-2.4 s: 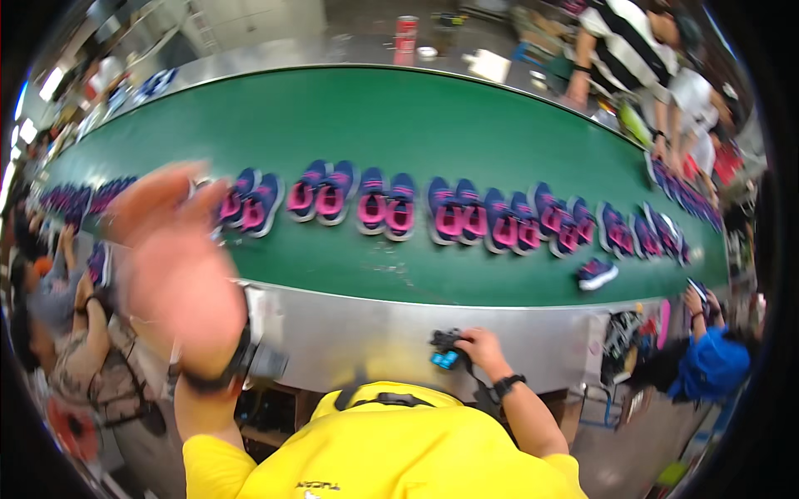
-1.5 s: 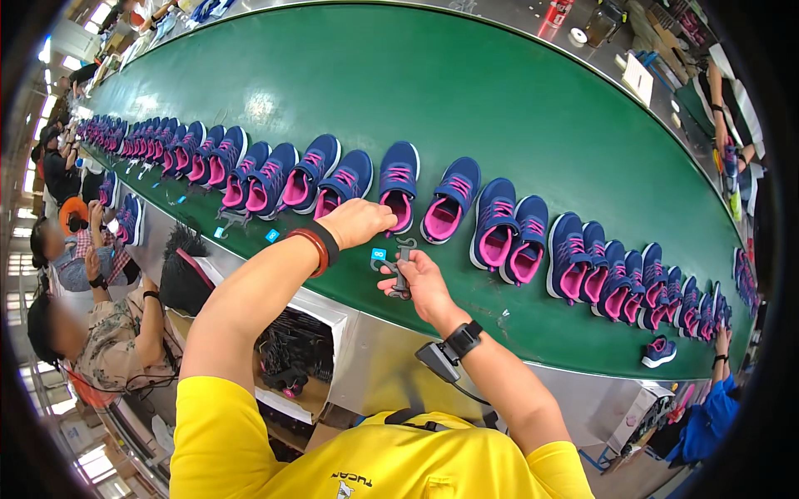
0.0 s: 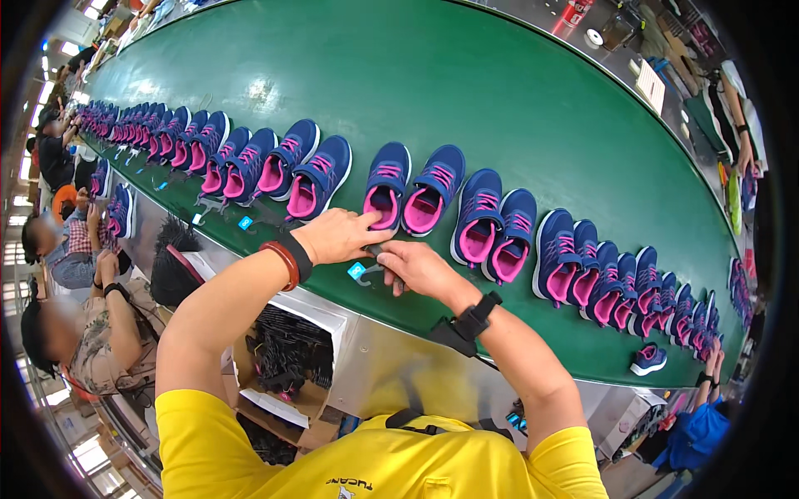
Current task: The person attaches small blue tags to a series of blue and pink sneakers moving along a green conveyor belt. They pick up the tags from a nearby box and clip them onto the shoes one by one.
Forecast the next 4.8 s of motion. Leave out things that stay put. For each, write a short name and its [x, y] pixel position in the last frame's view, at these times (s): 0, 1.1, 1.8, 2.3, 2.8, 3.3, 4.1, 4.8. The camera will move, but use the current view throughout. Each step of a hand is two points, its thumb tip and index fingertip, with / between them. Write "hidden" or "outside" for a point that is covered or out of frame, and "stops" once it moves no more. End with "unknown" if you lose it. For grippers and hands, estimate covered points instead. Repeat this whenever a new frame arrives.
navy and pink sneaker: [387, 187] [367, 179] [379, 184] stops
navy and pink sneaker: [433, 191] [408, 187] [425, 193] stops
navy and pink sneaker: [478, 218] [478, 218] [434, 187] [431, 201] [440, 208] [445, 204] [442, 211] [441, 214]
navy and pink sneaker: [512, 236] [512, 236] [512, 236] [512, 236] [512, 236] [488, 213] [495, 213] [501, 210]
black hanger clip with blue tag: [371, 263] [374, 250] [393, 253] stops
black hanger clip with blue tag: hidden hidden [544, 414] [521, 355] [446, 300] [461, 270] [468, 274] [470, 275]
left hand: [364, 244]/[390, 230] [339, 250]/[371, 237] [441, 256]/[463, 240] [448, 266]/[453, 261] [449, 261]/[456, 256] [434, 269]/[463, 257] [432, 274]/[451, 262] [433, 277]/[453, 267]
right hand: [386, 255]/[383, 255] [414, 241]/[412, 225] [552, 422]/[559, 412] [527, 354]/[526, 353] [457, 299]/[451, 296] [506, 270]/[506, 257] [493, 278]/[498, 269] [498, 275]/[499, 267]

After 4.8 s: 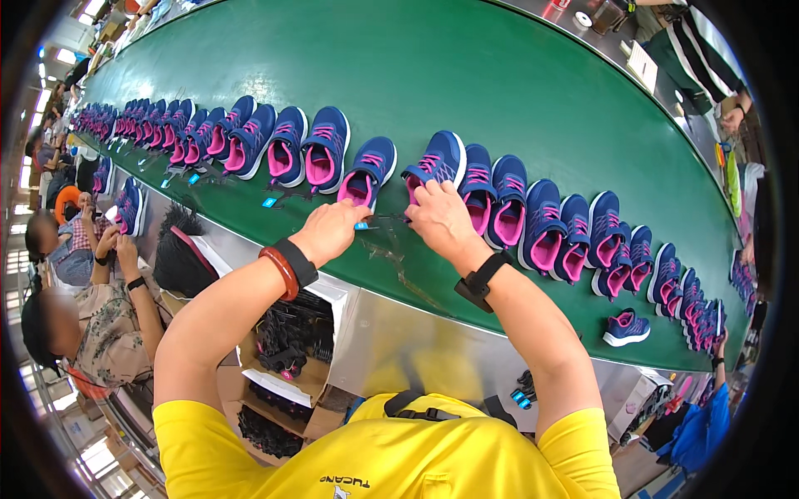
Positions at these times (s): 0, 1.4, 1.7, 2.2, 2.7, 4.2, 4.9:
navy and pink sneaker: [367, 173] [386, 159] stops
navy and pink sneaker: [476, 190] [469, 188] [462, 197] [458, 198] [453, 191] [472, 200] [489, 195]
black hanger clip with blue tag: hidden [557, 394] [554, 391] [497, 278] [468, 275] [518, 266] [518, 266]
left hand: [344, 225]/[366, 216] [439, 224]/[458, 213] [446, 236]/[457, 230] [449, 246]/[455, 240] [446, 241]/[451, 236] [429, 246]/[462, 231] [515, 257]/[526, 248]
right hand: [413, 223]/[414, 215] [559, 396]/[565, 387] [554, 399]/[560, 391] [485, 289]/[481, 286] [457, 284]/[451, 282] [564, 282]/[571, 272] [583, 405]/[587, 397]

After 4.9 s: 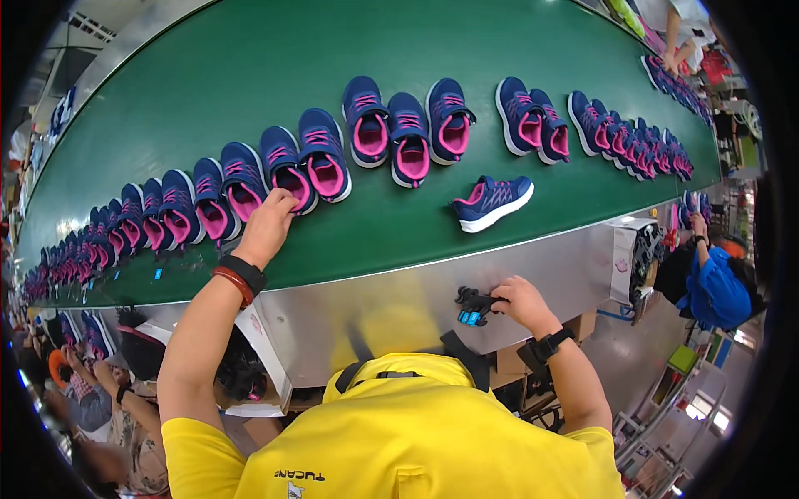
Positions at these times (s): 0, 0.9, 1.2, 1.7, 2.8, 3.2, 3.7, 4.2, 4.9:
navy and pink sneaker: [286, 168] [288, 170] [286, 169] [282, 169] [273, 179] [268, 182] [266, 172] stops
navy and pink sneaker: [325, 155] [325, 155] [325, 155] [325, 155] [314, 145] [311, 146] [302, 159] stops
navy and pink sneaker: [366, 121] [366, 121] [366, 121] [366, 121] [366, 121] [366, 121] [366, 121] [344, 113] [425, 118]
navy and pink sneaker: [408, 138] [408, 138] [408, 138] [408, 138] [408, 138] [408, 138] [408, 138] [385, 138] [458, 135]
navy and pink sneaker: [492, 203] [492, 203] [492, 203] [492, 203] [492, 203] [492, 203] [492, 203] [474, 137] [519, 112]
black hanger clip with blue tag: [477, 303] [312, 234] [314, 231] [296, 245] [301, 215] [299, 215] [287, 228] stops
left hand: [291, 215]/[295, 202] [300, 214]/[298, 209] [297, 214]/[297, 209] [288, 216]/[297, 200] [281, 235]/[293, 216] [279, 235]/[292, 218] [275, 217]/[293, 197] [370, 188]/[375, 159] [456, 180]/[457, 166]
right hand: [495, 308]/[495, 298] [329, 248]/[325, 230] [329, 245]/[325, 229] [317, 251]/[309, 242] [332, 194]/[333, 195] [327, 195]/[328, 196] [422, 233]/[426, 209] [473, 184]/[486, 164] [549, 154]/[545, 143]

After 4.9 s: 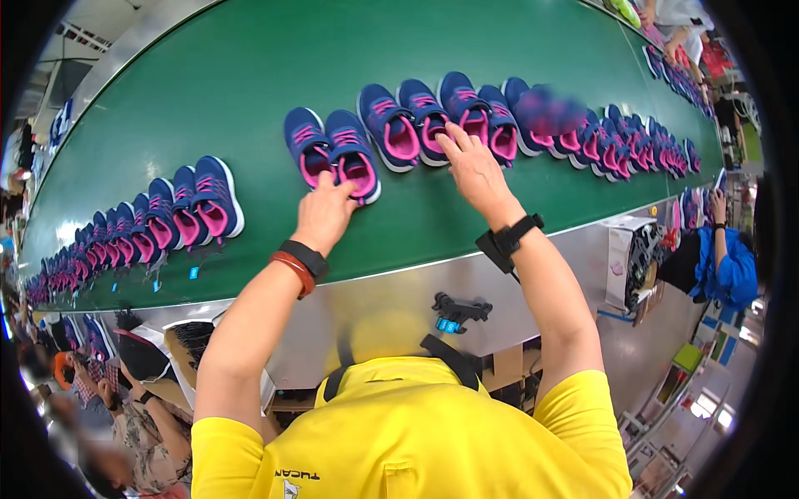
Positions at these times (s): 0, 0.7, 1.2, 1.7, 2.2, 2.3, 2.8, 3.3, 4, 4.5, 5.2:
navy and pink sneaker: [310, 146] [306, 156] [297, 161] [294, 166] [278, 177] [276, 178] [271, 184] [263, 182] [242, 198] stops
navy and pink sneaker: [352, 156] [351, 152] [351, 152] [351, 152] [332, 151] [328, 153] [321, 149] [302, 160] [279, 178] stops
navy and pink sneaker: [388, 127] [388, 127] [388, 127] [388, 127] [388, 127] [388, 127] [388, 127] [388, 127] [363, 129] [352, 170] [345, 159]
navy and pink sneaker: [424, 121] [409, 126] stops
black hanger clip with blue tag: hidden [454, 292] [338, 220] [320, 228] [305, 218] [302, 219] [296, 222] [285, 235] [271, 254] stops
black hanger clip with blue tag: hidden hidden hidden hidden hidden hidden hidden hidden [485, 289] [441, 247] [393, 225]
left hand: [351, 203]/[353, 188] [313, 201]/[315, 191] [323, 209]/[323, 201] [327, 219]/[341, 192] [294, 226]/[307, 209] [291, 227]/[304, 211] [285, 231]/[297, 214] [277, 240]/[292, 211] [368, 173]/[375, 157] [370, 213]/[375, 207] [377, 206]/[382, 190]
right hand: [457, 165]/[450, 154] [461, 288]/[464, 282] [348, 226]/[348, 227] [352, 200]/[346, 200] [348, 206]/[349, 193] [342, 207]/[343, 194] [331, 203]/[329, 195] [324, 202]/[310, 189] [492, 294]/[494, 278] [439, 237]/[438, 237] [390, 209]/[388, 216]

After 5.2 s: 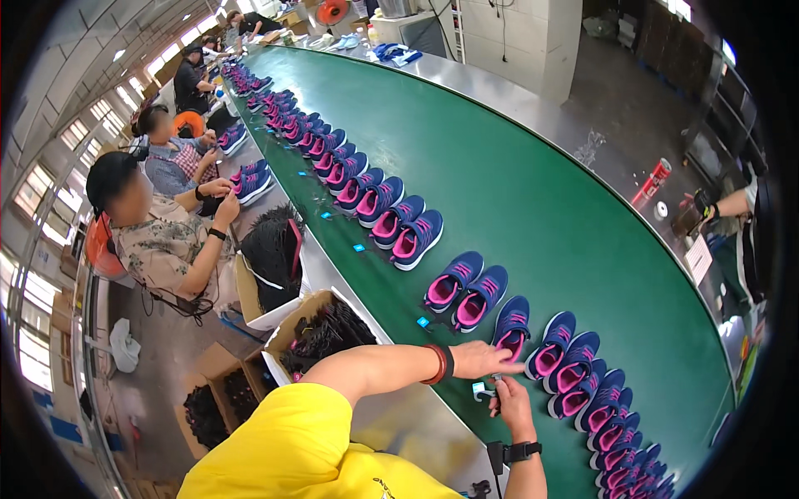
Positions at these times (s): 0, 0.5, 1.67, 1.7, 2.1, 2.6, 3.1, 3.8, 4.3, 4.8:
navy and pink sneaker: [511, 329] [498, 327] [496, 312] stops
navy and pink sneaker: [551, 344] [546, 336] [520, 330] stops
navy and pink sneaker: [573, 362] [573, 362] [573, 362] [573, 362] [558, 345] [537, 356] [531, 354] [533, 354] [541, 353] [531, 355]
black hanger clip with blue tag: [491, 390] [495, 363] hidden hidden [475, 360] stops
black hanger clip with blue tag: hidden hidden hidden hidden [484, 497] [521, 433] [478, 420] [512, 416] [512, 412] [524, 396]
left hand: [493, 374]/[505, 368] [471, 361]/[487, 361] [504, 366]/[524, 365] [516, 375]/[534, 373] [537, 375]/[538, 373] [509, 393]/[517, 392] [509, 392]/[516, 390] [506, 392]/[514, 389] [506, 395]/[531, 392] [496, 386]/[509, 386]
right hand: [496, 383]/[489, 386] [529, 373]/[537, 361] [520, 450]/[523, 451] [514, 468]/[519, 468] outside/[495, 498] [515, 440]/[517, 435] [476, 424]/[471, 419] [510, 418]/[502, 414] [526, 404]/[520, 401] [539, 406]/[548, 400]

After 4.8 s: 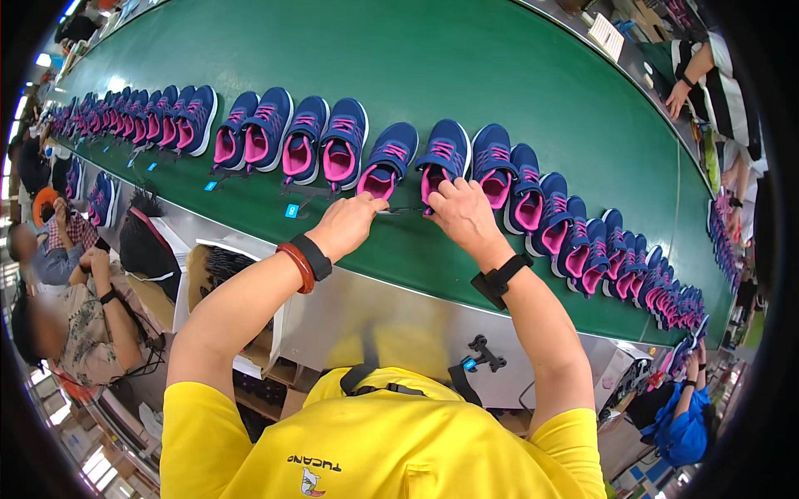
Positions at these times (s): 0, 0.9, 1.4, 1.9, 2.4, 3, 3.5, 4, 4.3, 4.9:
navy and pink sneaker: [443, 162] [429, 175] stops
navy and pink sneaker: [492, 166] [492, 166] [474, 179] [463, 193] [461, 191] [466, 192] [467, 193] [469, 195] stops
navy and pink sneaker: [523, 188] [523, 188] [523, 188] [523, 188] [523, 188] [524, 189] [521, 197] [510, 205] stops
navy and pink sneaker: [549, 215] [549, 215] [549, 215] [549, 215] [549, 215] [549, 215] [549, 215] [549, 215] [550, 215] [524, 223]
black hanger clip with blue tag: [397, 211] [398, 226] [398, 235] stops
black hanger clip with blue tag: hidden [498, 356] [520, 335] [486, 274] [482, 273] [484, 263] [498, 251] [503, 273] stops
black hanger clip with blue tag: hidden hidden [558, 373] [558, 373] [558, 373] [558, 373] [558, 373] [558, 373] [556, 368] [585, 325]
left hand: [367, 215]/[382, 208] [433, 220]/[459, 209] [459, 223]/[463, 220] [457, 240]/[458, 234] [451, 239]/[455, 233] [455, 251]/[469, 236] [458, 244]/[469, 234] [439, 254]/[473, 235] [518, 259]/[540, 246] [514, 268]/[519, 266]
right hand: [430, 215]/[436, 204] [499, 355]/[511, 335] [507, 342]/[511, 339] [472, 272]/[467, 270] [469, 269]/[465, 265] [527, 233]/[525, 222] [509, 247]/[513, 237] [527, 264]/[532, 248] [533, 364]/[542, 353] [545, 318]/[540, 317]

